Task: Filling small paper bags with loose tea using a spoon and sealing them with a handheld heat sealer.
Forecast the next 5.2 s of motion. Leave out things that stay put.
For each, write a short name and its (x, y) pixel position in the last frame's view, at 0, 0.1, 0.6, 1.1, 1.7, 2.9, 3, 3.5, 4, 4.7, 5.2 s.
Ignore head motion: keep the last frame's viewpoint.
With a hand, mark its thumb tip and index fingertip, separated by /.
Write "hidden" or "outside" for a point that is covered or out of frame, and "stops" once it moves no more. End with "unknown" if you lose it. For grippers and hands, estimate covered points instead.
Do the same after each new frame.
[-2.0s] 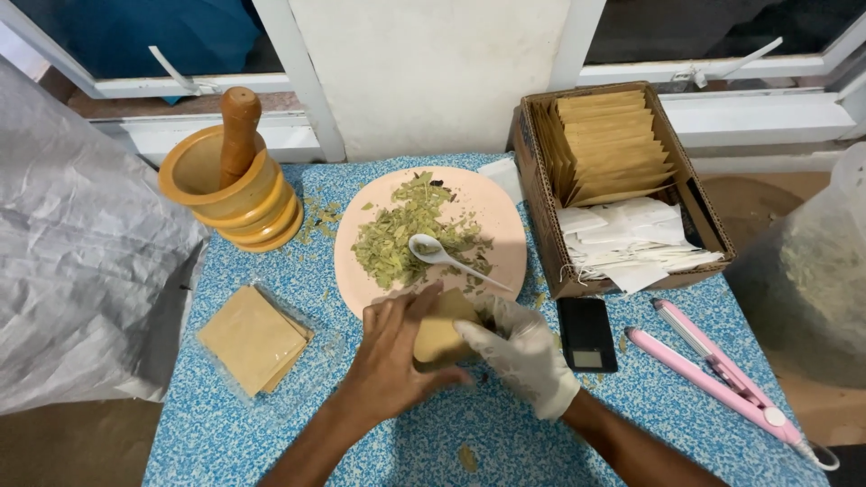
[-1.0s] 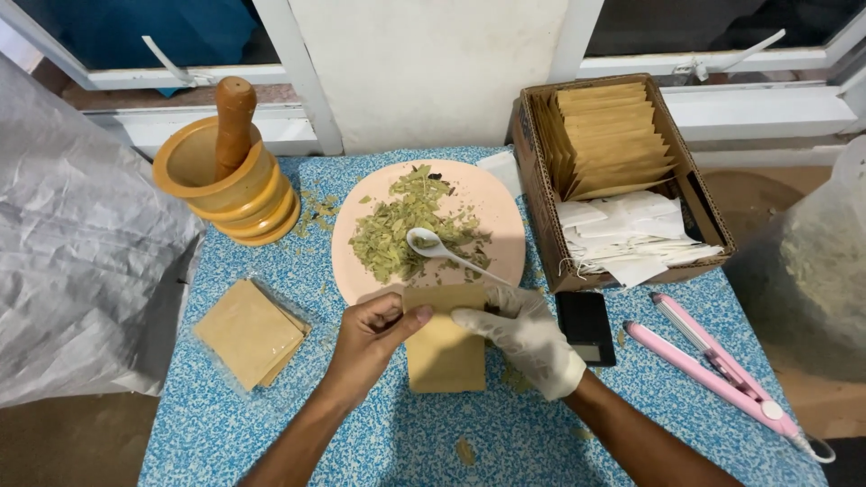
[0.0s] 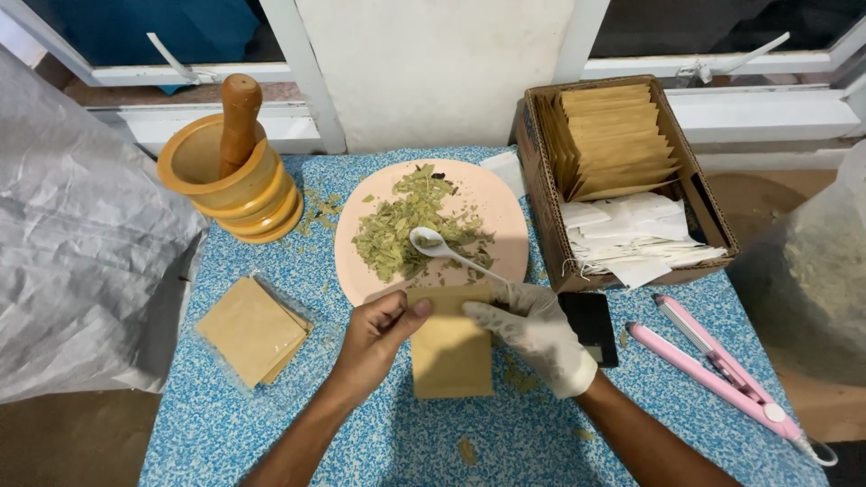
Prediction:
left hand: (428, 304)/(415, 337) (431, 305)/(415, 337) (428, 297)/(416, 328) (443, 314)/(448, 315) (426, 311)/(409, 336) (433, 315)/(422, 332) (433, 316)/(430, 328) (437, 318)/(438, 319) (432, 313)/(426, 328) (435, 316)/(426, 329) (433, 315)/(432, 321)
right hand: (461, 296)/(460, 308) (462, 295)/(462, 312) (466, 294)/(459, 300) (457, 310)/(453, 317) (457, 310)/(441, 284) (491, 283)/(446, 271) (475, 298)/(447, 274) (508, 270)/(453, 260) (490, 285)/(447, 269) (494, 293)/(453, 284) (471, 308)/(455, 277)

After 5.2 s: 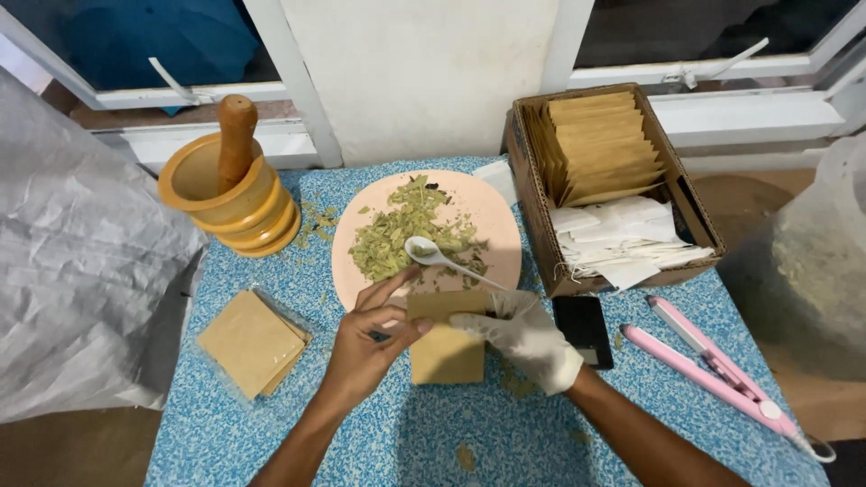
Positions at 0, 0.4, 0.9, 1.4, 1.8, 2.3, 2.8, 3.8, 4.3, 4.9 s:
brown paper tea pouch: (448, 337) (440, 333) (429, 321) (421, 315) (427, 326) (449, 344) (450, 348) (442, 330) (447, 346) (450, 341)
pink handheld heat sealer: (714, 368) (714, 368) (714, 368) (712, 373) (705, 380) (679, 396) (628, 374) (496, 293) (493, 313) (497, 316)
left hand: (427, 325)/(426, 331) (420, 324)/(422, 324) (404, 311)/(400, 331) (398, 303)/(379, 332) (403, 310)/(415, 300) (426, 328)/(432, 330) (427, 333)/(435, 328) (424, 319)/(431, 304) (432, 337)/(436, 314) (430, 335)/(434, 313)
right hand: (465, 317)/(449, 287) (590, 385)/(588, 349) (633, 349)/(657, 303) (643, 359)/(711, 308) (657, 376)/(682, 326) (633, 414)/(646, 332) (586, 381)/(594, 320) (502, 258)/(445, 263) (462, 349)/(464, 295) (463, 347)/(477, 307)

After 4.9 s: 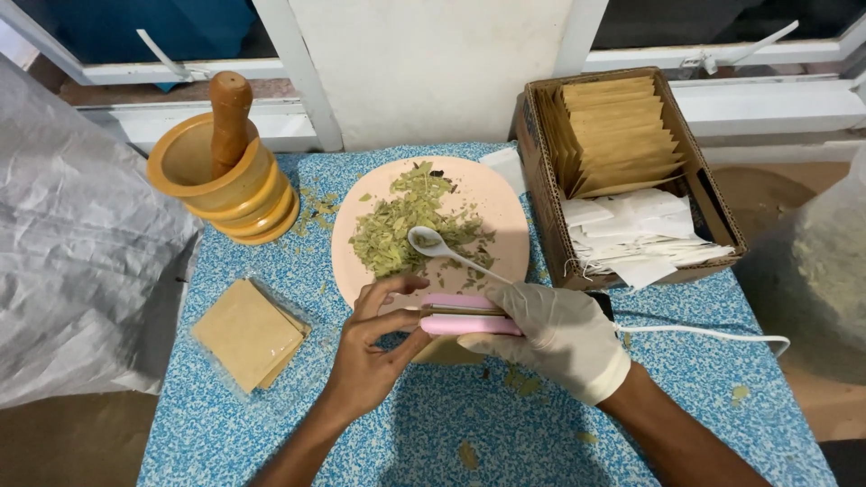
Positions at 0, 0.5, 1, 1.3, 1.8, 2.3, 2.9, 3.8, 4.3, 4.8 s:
left hand: (435, 332)/(439, 310) (434, 332)/(438, 308) (434, 331)/(438, 308) (433, 331)/(437, 308) (434, 332)/(438, 309) (437, 333)/(440, 317) (448, 339)/(429, 351) (424, 330)/(429, 316) (428, 328)/(436, 319) (435, 336)/(435, 325)

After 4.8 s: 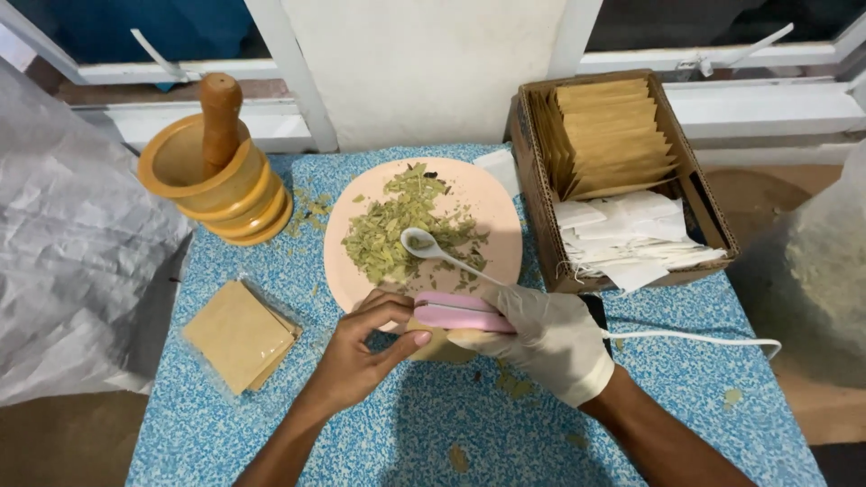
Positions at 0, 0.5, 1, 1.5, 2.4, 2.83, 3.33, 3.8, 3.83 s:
left hand: (425, 339)/(425, 329) (437, 345)/(444, 321) (440, 349)/(442, 318) (431, 341)/(435, 327) (430, 345)/(423, 343) (432, 348)/(425, 340) (424, 333)/(424, 331) (424, 332)/(426, 318) (424, 332)/(426, 316)
right hand: (465, 337)/(482, 315) (459, 339)/(444, 296) (469, 324)/(450, 275) (456, 323)/(437, 290) (462, 339)/(448, 294) (468, 329)/(493, 316) (468, 335)/(489, 302) (466, 335)/(467, 297) (464, 334)/(456, 295)

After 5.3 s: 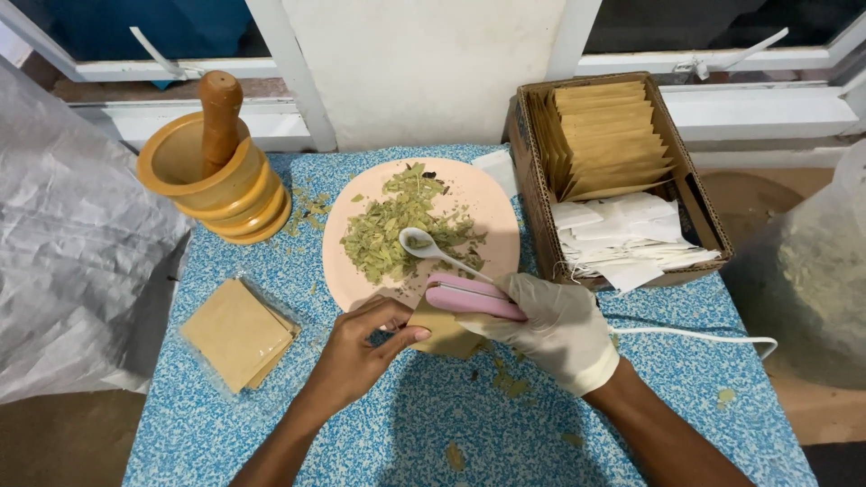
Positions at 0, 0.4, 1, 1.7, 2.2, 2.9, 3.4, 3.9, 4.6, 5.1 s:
right hand: (511, 290)/(498, 282) (517, 268)/(459, 274) (461, 332)/(460, 291) (464, 331)/(469, 299) (459, 330)/(454, 290) (466, 328)/(470, 293) (465, 336)/(474, 311) (466, 327)/(485, 303) stops

